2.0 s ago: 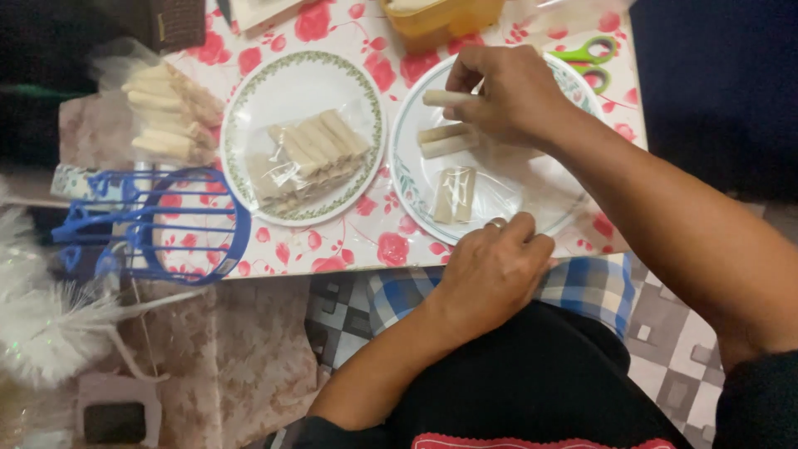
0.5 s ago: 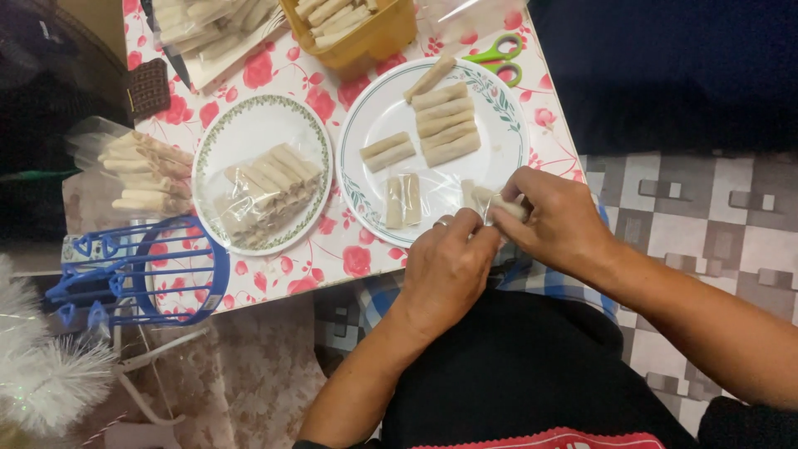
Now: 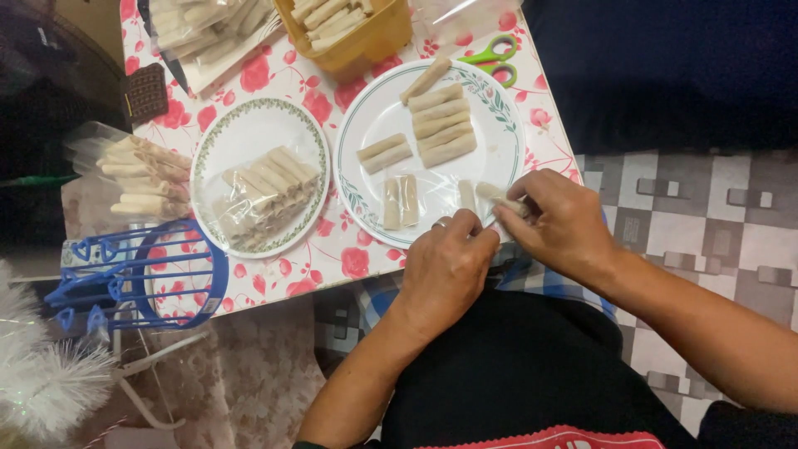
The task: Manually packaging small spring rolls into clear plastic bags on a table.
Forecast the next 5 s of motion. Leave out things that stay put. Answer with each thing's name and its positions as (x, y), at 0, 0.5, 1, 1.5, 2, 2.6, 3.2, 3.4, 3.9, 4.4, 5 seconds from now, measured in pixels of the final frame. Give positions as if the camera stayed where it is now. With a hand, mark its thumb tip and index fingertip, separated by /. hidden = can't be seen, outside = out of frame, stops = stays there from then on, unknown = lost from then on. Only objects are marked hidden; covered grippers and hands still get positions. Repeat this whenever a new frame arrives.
clear plastic bag of spring rolls: (439, 202) (438, 203) (436, 203) (439, 207) (432, 212) (430, 208) (433, 214) (432, 216) (425, 219) (429, 218) (431, 199)
pale spring roll: (501, 200) (483, 204) (478, 209) (470, 210) (448, 211) (438, 206) (466, 226) (467, 227) (460, 227) (463, 225) (456, 199)
left hand: (488, 237)/(487, 248) (487, 246)/(489, 249) (482, 248)/(484, 249) (446, 241)/(446, 241) (419, 226)/(422, 230) (418, 219)/(417, 222) (404, 242)/(401, 235) (439, 284)/(435, 285) (472, 285)/(471, 281) (493, 266)/(463, 240) (456, 244)/(438, 218)
right hand: (500, 203)/(510, 195) (500, 230)/(494, 203) (494, 237)/(484, 213) (498, 223)/(486, 217) (480, 230)/(470, 225) (461, 202)/(458, 197) (487, 240)/(478, 226) (505, 231)/(479, 225) (489, 268)/(478, 239) (483, 245)/(499, 214) (479, 163)/(457, 163)

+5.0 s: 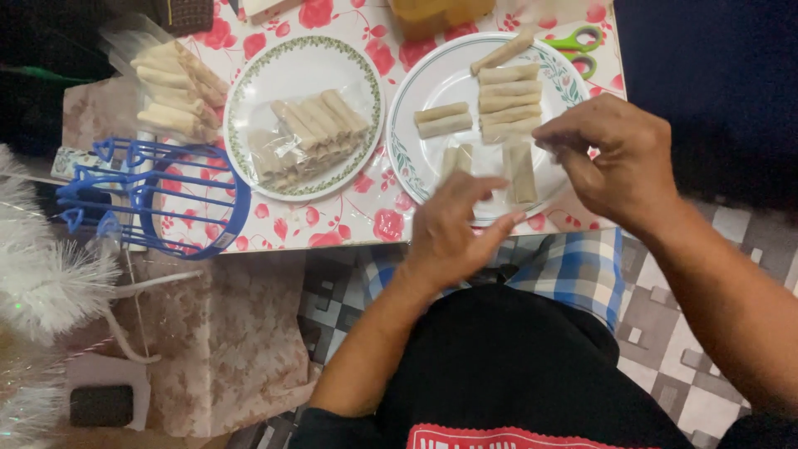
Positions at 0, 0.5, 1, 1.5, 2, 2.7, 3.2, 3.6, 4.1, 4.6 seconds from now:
clear plastic bag of spring rolls: (499, 168) (473, 167) (468, 152) (473, 148) (478, 145) (483, 155) (489, 159) (483, 169) (495, 188) (494, 200)
left hand: (519, 217)/(506, 187) (502, 144)/(494, 137) (488, 113)/(476, 111) (480, 122)/(463, 120) (475, 108)/(458, 109) (483, 106)/(475, 112) (503, 97)/(488, 109) (478, 201)/(473, 117) (477, 199)/(472, 160) (486, 222)/(466, 163)
right hand: (559, 140)/(540, 134) (489, 120)/(486, 112) (506, 169)/(514, 137) (514, 112)/(525, 119) (511, 107)/(515, 98) (531, 117)/(533, 106) (488, 201)/(494, 152) (487, 176)/(491, 154) (496, 189)/(497, 154) (499, 184)/(508, 165)

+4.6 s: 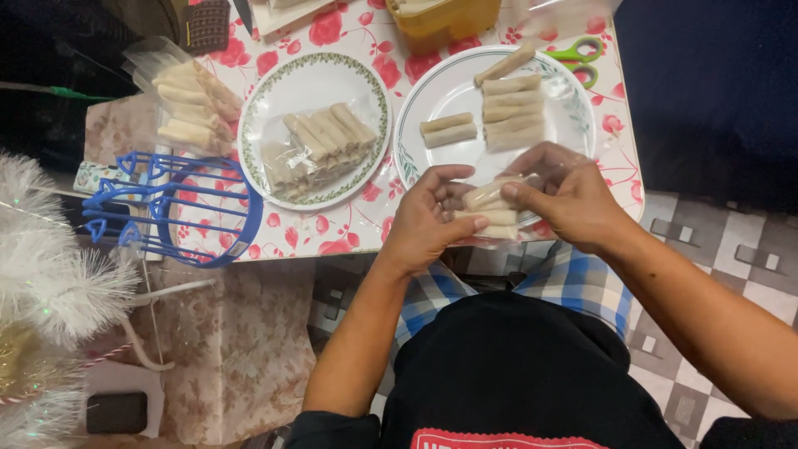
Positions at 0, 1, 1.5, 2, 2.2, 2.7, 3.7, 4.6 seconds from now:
clear plastic bag of spring rolls: (496, 206) (463, 238) (467, 236) (475, 238) (483, 241) (482, 241) (485, 256) (487, 264)
left hand: (488, 227)/(469, 170) (448, 228)/(441, 215) (451, 228)/(442, 213) (472, 250)/(448, 211) (468, 246)/(455, 218) (466, 247)/(467, 226) (452, 252)/(455, 220) (442, 252)/(467, 226)
right hand: (500, 191)/(510, 172) (583, 225)/(600, 197) (560, 243)/(536, 213) (523, 270)/(505, 238) (511, 269)/(510, 223) (502, 256)/(509, 227) (519, 288)/(516, 231) (515, 290)/(516, 253)

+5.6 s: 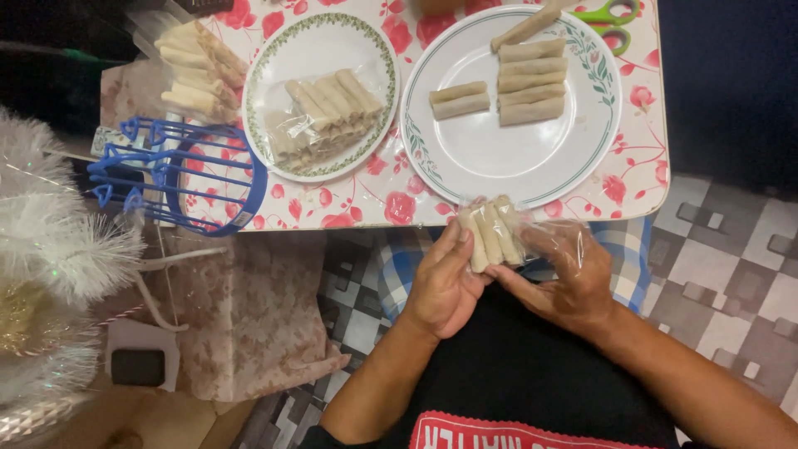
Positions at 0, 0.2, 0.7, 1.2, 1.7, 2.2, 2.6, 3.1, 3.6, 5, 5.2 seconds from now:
clear plastic bag of spring rolls: (503, 237) (506, 240) (500, 225) (492, 224) (491, 221) (492, 216) (494, 216) (492, 216) (494, 223) (492, 253) (483, 256)
left hand: (466, 234)/(481, 206) (468, 232)/(493, 214) (451, 220)/(480, 219) (452, 223)/(470, 216) (449, 221)/(473, 230) (453, 216)/(462, 238) (447, 214)/(453, 237) (471, 224)/(456, 215) (460, 226)/(458, 223) (446, 236)/(490, 229) (442, 239)/(495, 228)
right hand: (496, 263)/(523, 235) (493, 263)/(526, 231) (489, 249)/(520, 211) (497, 253)/(512, 218) (487, 253)/(509, 209) (484, 241)/(512, 201) (497, 250)/(525, 191) (514, 244)/(523, 212) (517, 239)/(518, 216) (541, 277)/(528, 211) (537, 279)/(516, 209)

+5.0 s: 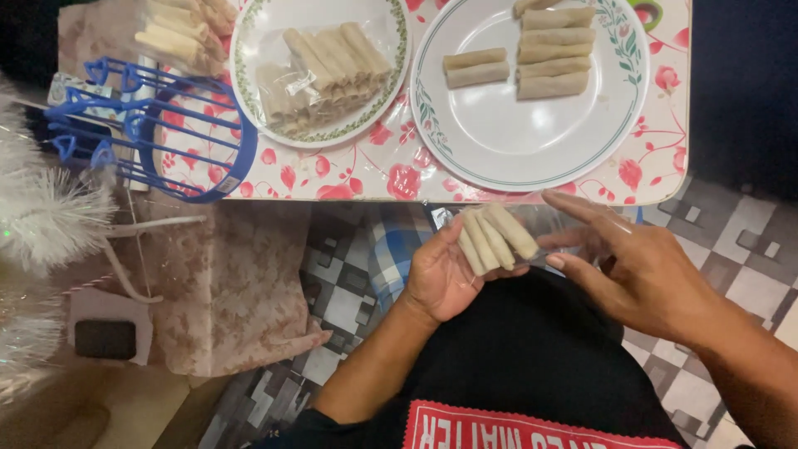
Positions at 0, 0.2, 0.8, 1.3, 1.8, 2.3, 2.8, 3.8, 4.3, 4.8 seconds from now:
clear plastic bag of spring rolls: (506, 238) (498, 240) (458, 237) (421, 221) (417, 211) (422, 214) (417, 217) (428, 214) (440, 214) (444, 215)
golden spring roll: (474, 59) (474, 59) (474, 59) (474, 59) (473, 59) (479, 66) (481, 32) (576, 150) (575, 167) (550, 177)
left hand: (458, 218)/(504, 213) (454, 221)/(510, 212) (400, 227)/(460, 199) (366, 220)/(415, 189) (363, 207)/(414, 184) (366, 208)/(416, 185) (363, 212)/(417, 185) (369, 208)/(422, 176) (378, 204)/(432, 178) (389, 205)/(440, 181)
right hand: (559, 265)/(550, 195) (557, 268)/(539, 193) (577, 196)/(569, 156) (535, 48)/(523, 22) (480, 53)/(477, 46) (483, 63)/(485, 55) (488, 31)/(487, 27) (588, 166)/(577, 145) (594, 179)/(572, 166) (570, 185)/(549, 173)

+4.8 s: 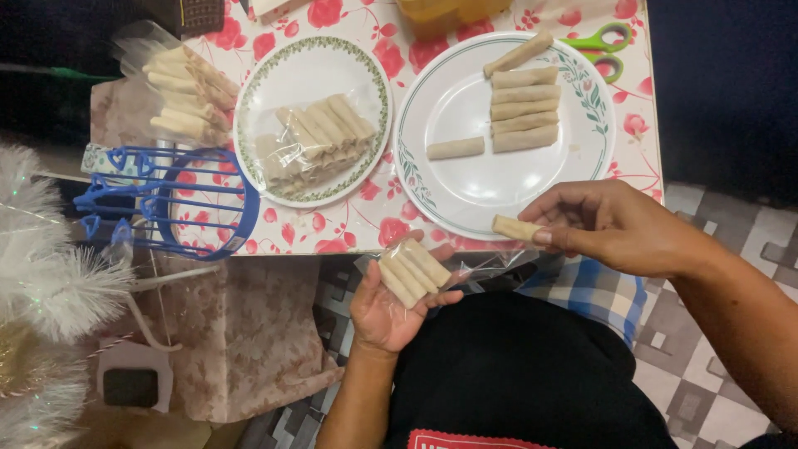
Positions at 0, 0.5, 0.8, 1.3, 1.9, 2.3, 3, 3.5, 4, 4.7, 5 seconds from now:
clear plastic bag of spring rolls: (426, 269) (432, 266) (435, 263) (434, 265) (444, 276) (436, 276) (435, 282) (444, 280) (444, 283) stops
golden spring roll: (521, 231) (481, 235) (474, 239) (464, 245) (462, 261) (428, 262) (442, 276) stops
left hand: (373, 265)/(422, 235) (376, 264)/(427, 236) (376, 262)/(430, 233) (377, 258)/(433, 227) (390, 265)/(451, 241) (396, 264)/(466, 253) (404, 269)/(451, 244) (401, 269)/(454, 247) (389, 262)/(454, 253) (386, 264)/(431, 243) (385, 264)/(439, 252)
right hand: (540, 239)/(520, 226) (496, 243)/(498, 234) (496, 233)/(493, 233) (485, 276)/(477, 252) (492, 262)/(474, 259) (468, 287)/(446, 272) (471, 279)/(491, 291) (495, 282)/(497, 305) (497, 293)/(474, 294) stops

